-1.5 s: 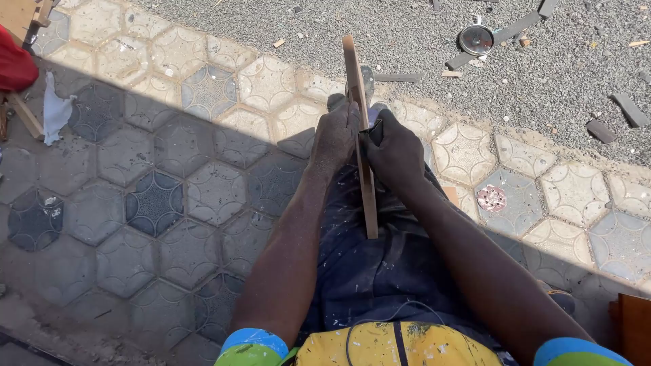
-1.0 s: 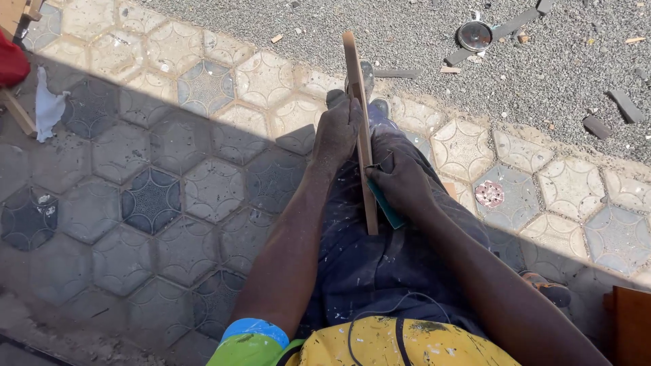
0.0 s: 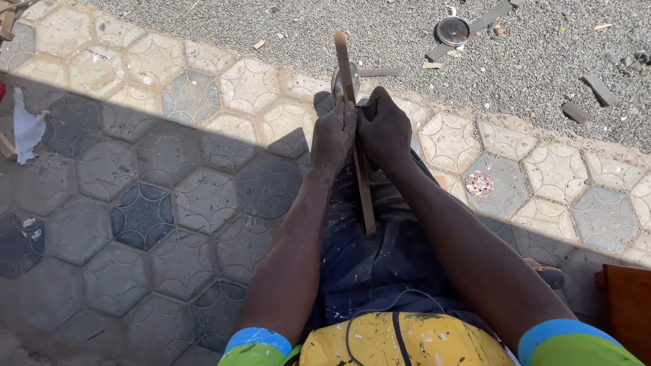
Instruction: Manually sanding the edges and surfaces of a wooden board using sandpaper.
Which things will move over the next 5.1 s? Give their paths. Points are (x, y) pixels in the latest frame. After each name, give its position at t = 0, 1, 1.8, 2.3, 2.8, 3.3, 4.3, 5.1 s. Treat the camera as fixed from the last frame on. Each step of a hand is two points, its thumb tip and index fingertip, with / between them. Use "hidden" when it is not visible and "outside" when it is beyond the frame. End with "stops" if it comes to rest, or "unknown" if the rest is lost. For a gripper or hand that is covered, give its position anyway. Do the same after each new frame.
brown wooden board: (356, 134) (372, 125) (375, 119) (369, 125) (366, 121) (374, 118) (374, 126) (372, 128)
folded dark sandpaper with teal backing: (370, 110) (391, 190) (389, 168) (382, 155) (436, 174) (431, 181) (393, 178) (380, 123)
left hand: (349, 105)/(355, 106) (380, 100)/(374, 92) (382, 94)/(375, 88) (370, 95)/(363, 89) (381, 169)/(362, 143) (379, 161)/(369, 143) (375, 95)/(363, 94) (364, 33)/(374, 51)
right hand: (355, 111)/(372, 112) (381, 169)/(390, 167) (380, 168)/(390, 156) (378, 160)/(387, 154) (424, 141)/(435, 154) (426, 152)/(424, 162) (370, 193)/(398, 151) (367, 131)/(374, 117)

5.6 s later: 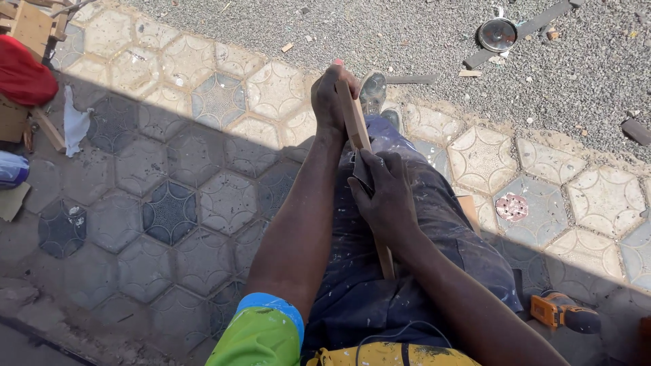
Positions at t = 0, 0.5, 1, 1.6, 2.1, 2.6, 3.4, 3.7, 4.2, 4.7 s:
brown wooden board: (364, 163) (327, 147) (364, 170) (358, 160) (355, 159) (368, 179) (394, 131) (394, 174) (368, 176) (372, 172)
folded dark sandpaper with teal backing: (363, 171) (396, 180) (454, 192) (421, 186) (442, 200) (441, 169) (508, 145) (536, 187) (446, 186) (424, 157)
left hand: (334, 68)/(345, 89) (306, 157)/(320, 200) (395, 209)/(390, 191) (399, 184)/(390, 167) (404, 196)/(385, 172) (381, 198)/(377, 183) (433, 120)/(402, 98) (430, 178)/(386, 152) (402, 185)/(364, 155) (426, 191)/(392, 164)
right hand: (352, 184)/(362, 151) (395, 172)/(385, 159) (438, 202)/(451, 183) (413, 192)/(430, 182) (426, 191)/(443, 194) (424, 156)/(441, 162) (470, 148)/(497, 151) (524, 173)/(542, 145) (426, 206)/(438, 147) (417, 169)/(400, 146)

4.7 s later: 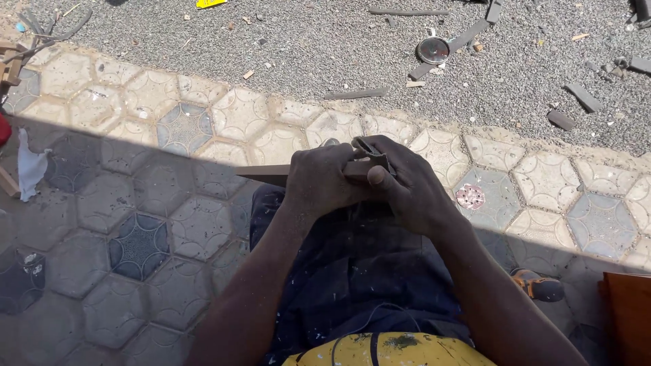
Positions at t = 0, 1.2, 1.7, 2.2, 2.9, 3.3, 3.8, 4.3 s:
brown wooden board: (331, 179) (350, 165) (353, 172) (352, 160) (348, 163) (343, 168) (341, 163) (338, 165)
folded dark sandpaper with teal backing: (371, 156) (434, 140) (393, 84) (440, 161) (451, 170) (394, 138) (458, 136) (451, 143)
left hand: (382, 190)/(347, 169) (412, 118)/(374, 116) (372, 96)/(367, 117) (361, 79)/(354, 117) (344, 91)/(340, 116) (334, 97)/(336, 117) (326, 89)/(327, 116) (324, 89)/(326, 114)
right hand: (364, 164)/(352, 151) (420, 145)/(431, 139) (372, 87)/(402, 84) (425, 164)/(441, 161) (439, 172)/(436, 156) (398, 115)/(395, 146) (494, 130)/(471, 126) (484, 140)/(470, 128)

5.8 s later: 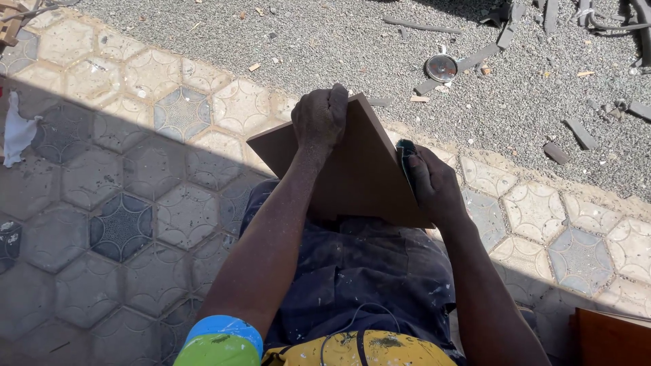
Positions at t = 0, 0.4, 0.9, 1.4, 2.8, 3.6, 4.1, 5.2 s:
brown wooden board: (344, 168) (342, 169) (340, 170) (340, 174) (339, 178) (353, 175) (363, 160) (358, 147)
folded dark sandpaper with teal backing: (408, 165) (408, 167) (416, 159) (406, 170) (370, 107) (416, 131) (422, 106) (441, 175)
left hand: (339, 88)/(339, 113) (337, 88)/(336, 113) (334, 88)/(335, 114) (336, 100)/(336, 119) (333, 104)/(334, 120) (369, 107)/(361, 123) (408, 98)/(390, 115) (406, 76)/(394, 98)
right hand: (409, 158)/(402, 145) (406, 167)/(404, 146) (405, 149)/(405, 157) (386, 157)/(397, 169) (348, 91)/(360, 113) (400, 122)/(400, 137) (422, 150)/(413, 158) (443, 164)/(433, 166)

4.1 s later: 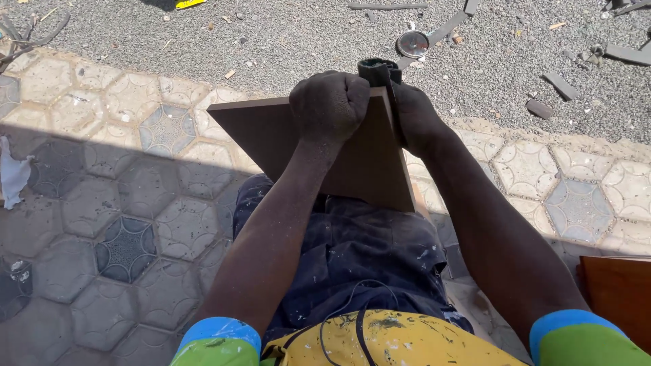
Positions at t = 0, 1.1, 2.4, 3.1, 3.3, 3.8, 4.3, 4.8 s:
brown wooden board: (325, 150) (323, 139) (333, 137) stops
folded dark sandpaper with teal backing: (384, 86) (412, 152) (423, 197) (416, 182) (411, 170) (412, 160) (415, 165) (410, 154)
left hand: (356, 82)/(344, 102) (354, 60)/(351, 84) (347, 54)/(342, 88) (352, 52)/(345, 83) (349, 49)/(344, 83) (347, 55)/(343, 81) (341, 50)/(338, 78) (340, 52)/(337, 82)
right hand: (392, 131)/(387, 140) (412, 141)/(403, 144) (415, 197)/(410, 199) (407, 182)/(404, 180) (404, 173)/(399, 167) (403, 161)/(400, 160) (402, 166)/(404, 162) (397, 155)/(397, 150)

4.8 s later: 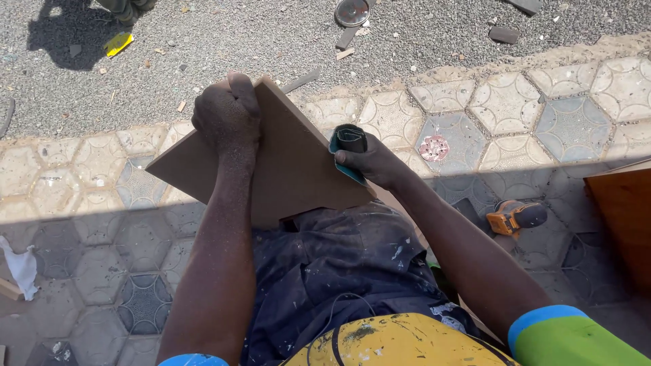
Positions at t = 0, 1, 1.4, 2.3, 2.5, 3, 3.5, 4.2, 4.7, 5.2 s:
folded dark sandpaper with teal backing: (349, 149) (383, 187) (316, 107) (374, 177) (372, 166) (374, 178) (278, 87) (272, 74) (375, 164) (414, 191)
left hand: (234, 77)/(248, 105) (241, 82)/(255, 106) (245, 82)/(258, 109) (243, 78)/(256, 100) (247, 77)/(259, 102) (245, 77)/(262, 99) (249, 74)/(266, 109) (238, 80)/(256, 107) (243, 75)/(260, 107) (236, 72)/(251, 106)
right hand: (334, 156)/(337, 148) (367, 190)/(376, 189) (295, 106)/(305, 116) (369, 168)/(363, 179) (369, 164)/(364, 166) (356, 191)/(375, 175) (266, 97)/(277, 90) (269, 66)/(249, 83) (366, 168)/(366, 165) (407, 192)/(406, 194)

